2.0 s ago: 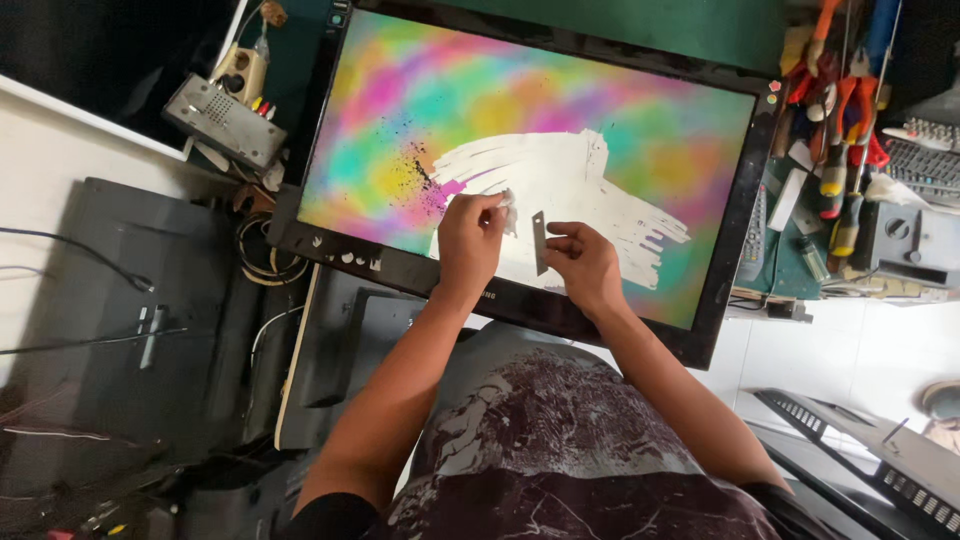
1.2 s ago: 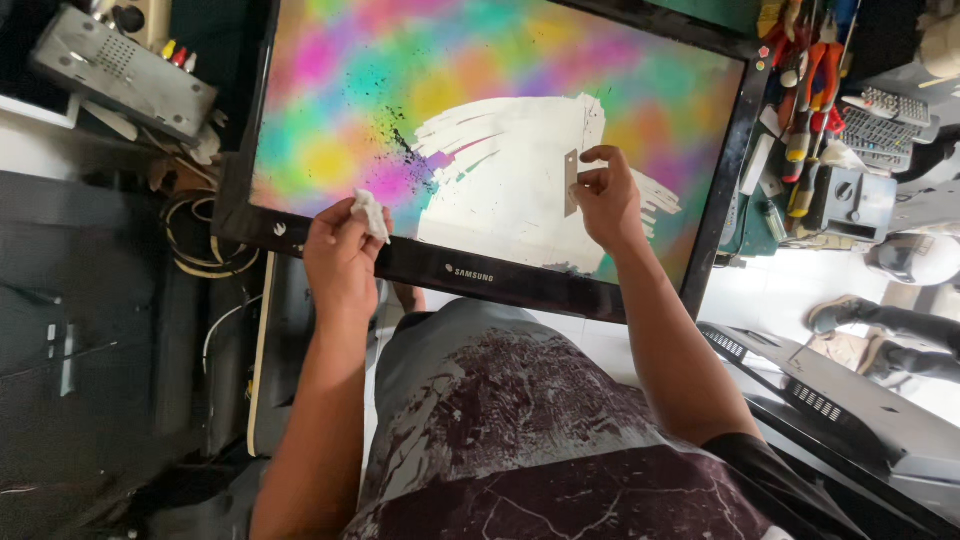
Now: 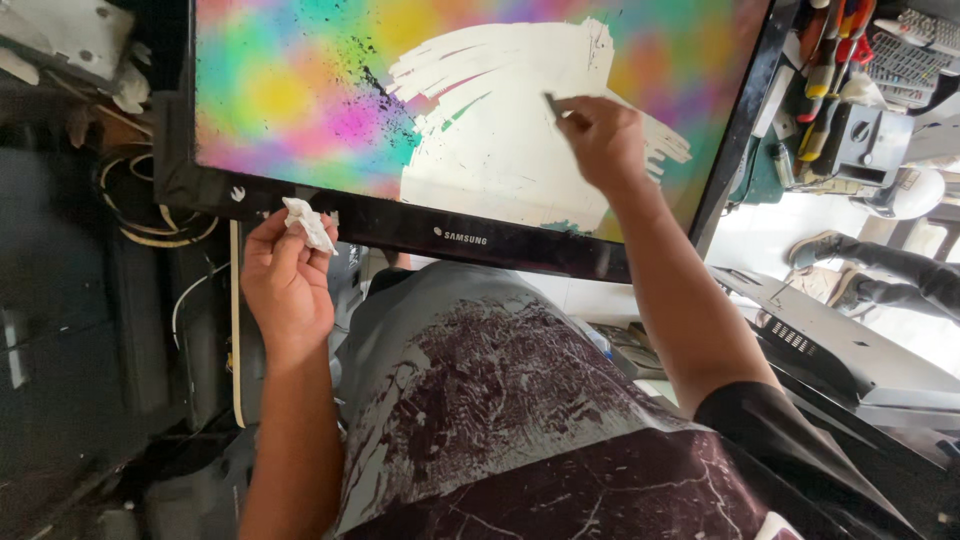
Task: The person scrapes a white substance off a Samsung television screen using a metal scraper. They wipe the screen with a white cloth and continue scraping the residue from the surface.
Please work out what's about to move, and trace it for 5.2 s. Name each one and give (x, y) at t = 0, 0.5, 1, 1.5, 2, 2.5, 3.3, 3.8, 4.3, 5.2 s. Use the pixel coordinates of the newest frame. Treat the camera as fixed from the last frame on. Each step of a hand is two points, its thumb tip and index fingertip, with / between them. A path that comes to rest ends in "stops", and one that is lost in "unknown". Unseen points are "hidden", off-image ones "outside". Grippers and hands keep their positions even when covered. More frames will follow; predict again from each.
flat metal scraper blade: (555, 108) (493, 111) (495, 104) (443, 147) (508, 92) (511, 77) (419, 136) (422, 114) (424, 98) (637, 116)
crumpled white cloth: (310, 225) (306, 227) (296, 225) (298, 223) (296, 229) (290, 226) (288, 210) (295, 212) (285, 225) (325, 236)
left hand: (299, 226)/(288, 217) (294, 228)/(286, 217) (282, 226)/(270, 215) (284, 223)/(273, 212) (283, 228)/(271, 218) (279, 226)/(268, 215) (273, 209)/(262, 197) (280, 209)/(275, 196) (271, 227)/(266, 212) (313, 241)/(301, 226)
right hand: (563, 119)/(558, 104) (504, 124)/(492, 105) (506, 124)/(494, 106) (461, 163)/(441, 150) (523, 108)/(510, 88) (524, 96)/(512, 80) (442, 147)/(416, 138) (440, 122)/(418, 108) (442, 115)/(421, 93) (649, 125)/(635, 103)

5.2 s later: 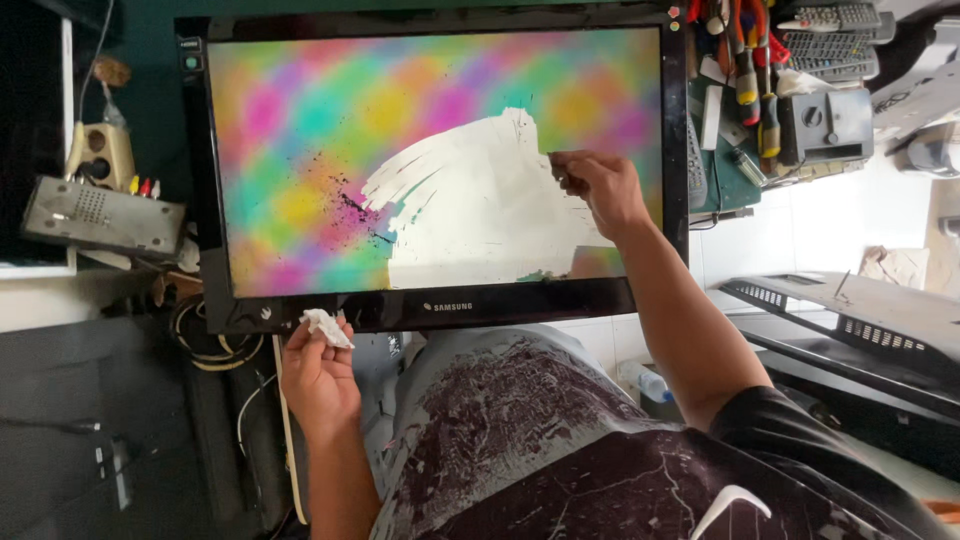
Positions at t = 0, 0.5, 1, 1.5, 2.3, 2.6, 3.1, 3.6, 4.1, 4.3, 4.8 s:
flat metal scraper blade: (557, 166) (495, 178) (435, 199) (447, 189) (452, 162) (419, 191) (443, 162) (427, 163) (372, 209) (403, 165) (386, 177)
crumpled white cloth: (329, 328) (346, 341) (300, 347) (252, 320) (238, 317) (241, 315) (237, 315) (239, 314) (242, 320) stops
left hand: (318, 334)/(308, 325) (338, 344)/(329, 338) (290, 352)/(282, 345) (241, 319)/(235, 314) (228, 317)/(218, 312) (228, 315)/(222, 311) (225, 319)/(224, 310) (226, 320)/(222, 313) (228, 321)/(224, 319) stops
right hand: (568, 170)/(552, 157) (509, 183)/(502, 176) (449, 204)/(438, 197) (453, 199)/(446, 189) (454, 171)/(446, 150) (426, 201)/(415, 186) (442, 164)/(443, 149) (426, 158)/(426, 163) (381, 211)/(377, 208) (408, 167)/(405, 164) (391, 178)/(390, 175)

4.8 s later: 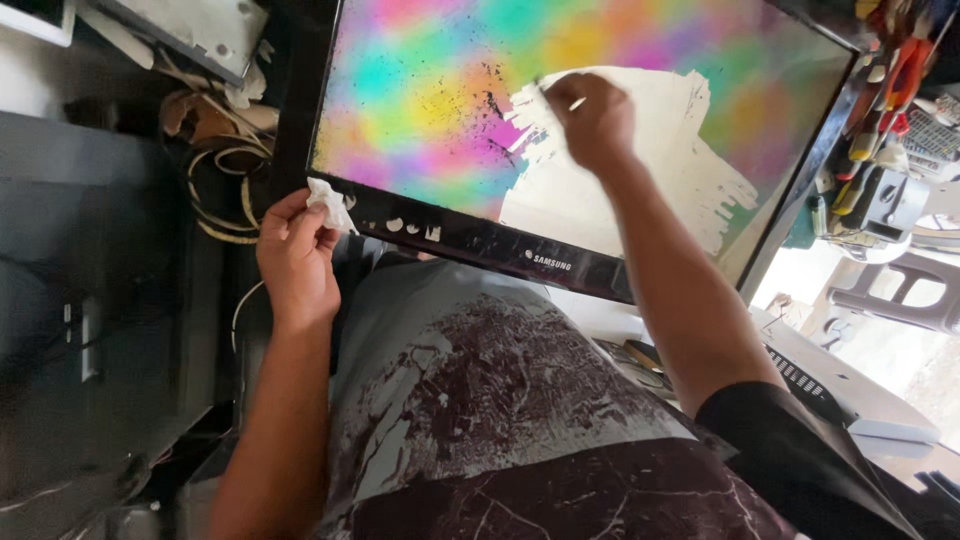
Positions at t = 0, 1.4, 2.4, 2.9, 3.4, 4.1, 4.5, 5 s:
flat metal scraper blade: (545, 93) (478, 184) (530, 142) (574, 108) (553, 133) (547, 129) (577, 108) (566, 90)
left hand: (321, 201)/(306, 192) (319, 203)/(306, 195) (317, 206)/(304, 195) (320, 206)/(304, 195) (317, 221)/(302, 207) (322, 213)/(308, 206) (319, 214)/(304, 205) (309, 226)/(298, 214)
right hand: (549, 96)/(550, 92) (487, 191)/(486, 186) (534, 147)/(537, 139) (579, 114)/(581, 108) (558, 135)/(557, 132) (552, 131)/(553, 128) (578, 108)/(581, 106) (569, 91)/(568, 102)

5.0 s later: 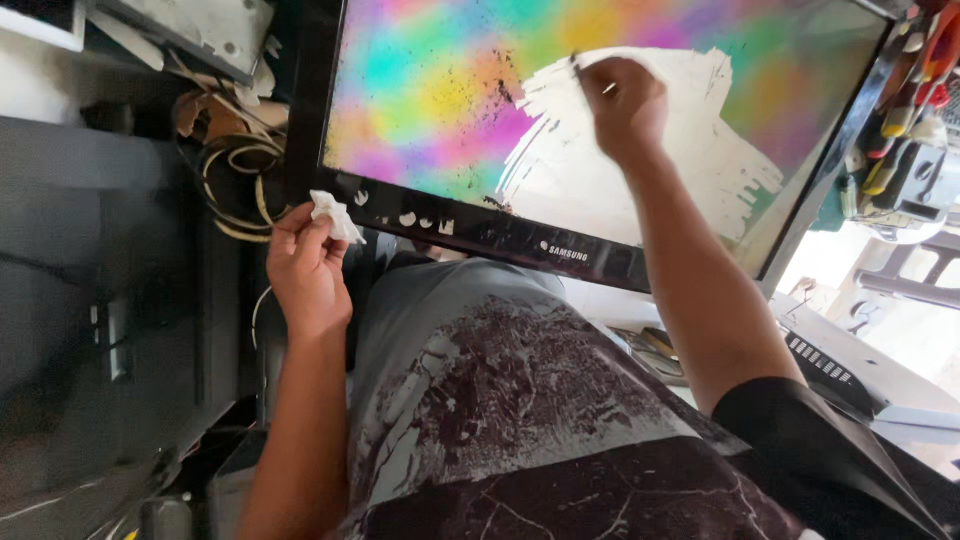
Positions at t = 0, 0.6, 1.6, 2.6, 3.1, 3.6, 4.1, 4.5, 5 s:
flat metal scraper blade: (579, 72) (481, 173) (564, 70) (481, 157) (481, 173) (551, 110) (567, 78) (505, 141) (477, 201)
crumpled white cloth: (336, 218) (332, 214) (334, 222) (353, 224) (362, 225) (376, 243) (427, 277) (438, 273) (439, 274)
left hand: (322, 221)/(311, 209) (322, 211)/(306, 202) (323, 219)/(306, 209) (344, 223)/(331, 214) (352, 222)/(339, 213) (370, 239)/(358, 230) (430, 276)/(422, 254) (438, 271)/(439, 248) (436, 271)/(437, 251)
right hand: (582, 73)/(581, 84) (493, 180)/(493, 175) (562, 69)/(565, 68) (490, 161)/(487, 157) (489, 178)/(489, 171) (560, 120)/(564, 115) (571, 85)/(574, 81) (513, 148)/(513, 144) (485, 201)/(481, 201)

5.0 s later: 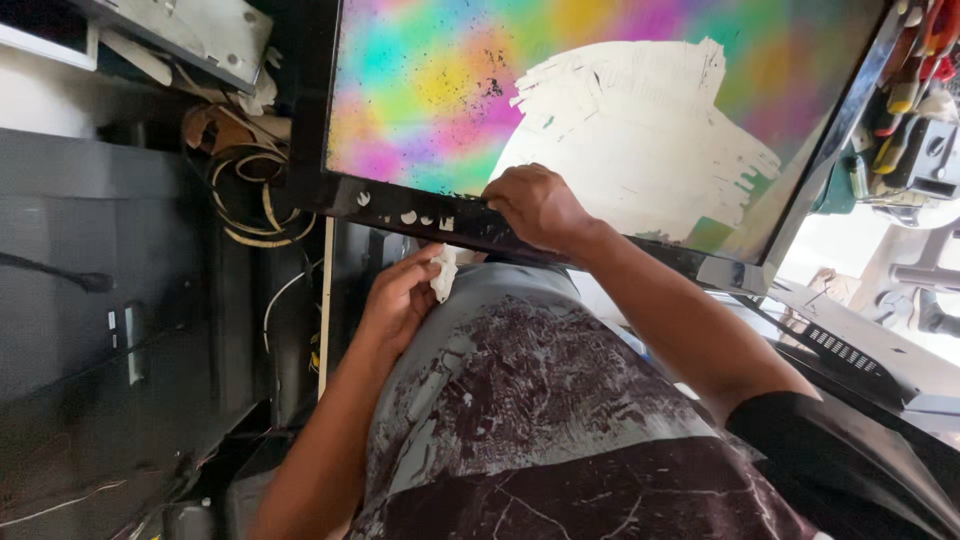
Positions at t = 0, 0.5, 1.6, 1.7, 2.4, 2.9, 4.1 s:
flat metal scraper blade: (478, 198) (493, 165) (481, 196) (512, 123) (490, 202) (493, 192) (584, 139)
crumpled white cloth: (444, 272) (443, 274) (445, 275) (435, 275) (441, 274) (448, 272) (448, 158)
left hand: (440, 268)/(442, 249) (439, 269)/(440, 249) (436, 273)/(440, 250) (431, 274)/(431, 253) (437, 270)/(442, 249) (441, 269)/(445, 248) (447, 157)/(448, 142)
right hand: (486, 197)/(483, 198) (500, 169)/(502, 167) (493, 185)/(490, 184) (522, 129)/(522, 125) (491, 204)/(493, 205) (500, 194)/(500, 196) (587, 156)/(593, 146)

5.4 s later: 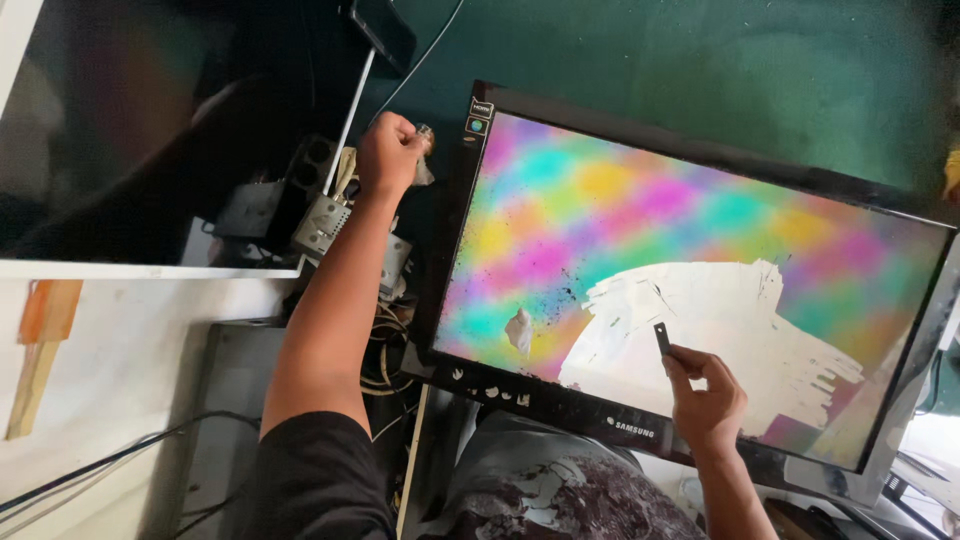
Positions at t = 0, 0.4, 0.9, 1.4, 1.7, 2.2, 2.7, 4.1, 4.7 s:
flat metal scraper blade: (663, 343) (664, 354) (670, 356) (676, 351) (687, 357) (684, 350) (679, 339) (657, 276) (555, 331)
small brown lump in clear plastic: (425, 139) (428, 150) (427, 148) (408, 118) (391, 92) (385, 81) (385, 83) hidden hidden
left hand: (421, 141)/(411, 133) (416, 146)/(421, 142) (426, 149)/(421, 148) (410, 131)/(399, 116) (389, 97)/(378, 88) (390, 105)/(371, 98) (427, 137)/(409, 118) (422, 409)/(422, 397) (458, 422)/(455, 403)
right hand: (670, 362)/(675, 352) (671, 373)/(675, 364) (675, 376)/(678, 365) (682, 373)/(684, 362) (693, 375)/(695, 365) (690, 368)/(692, 357) (684, 360)/(688, 348) (664, 289)/(664, 287) (576, 338)/(572, 339)

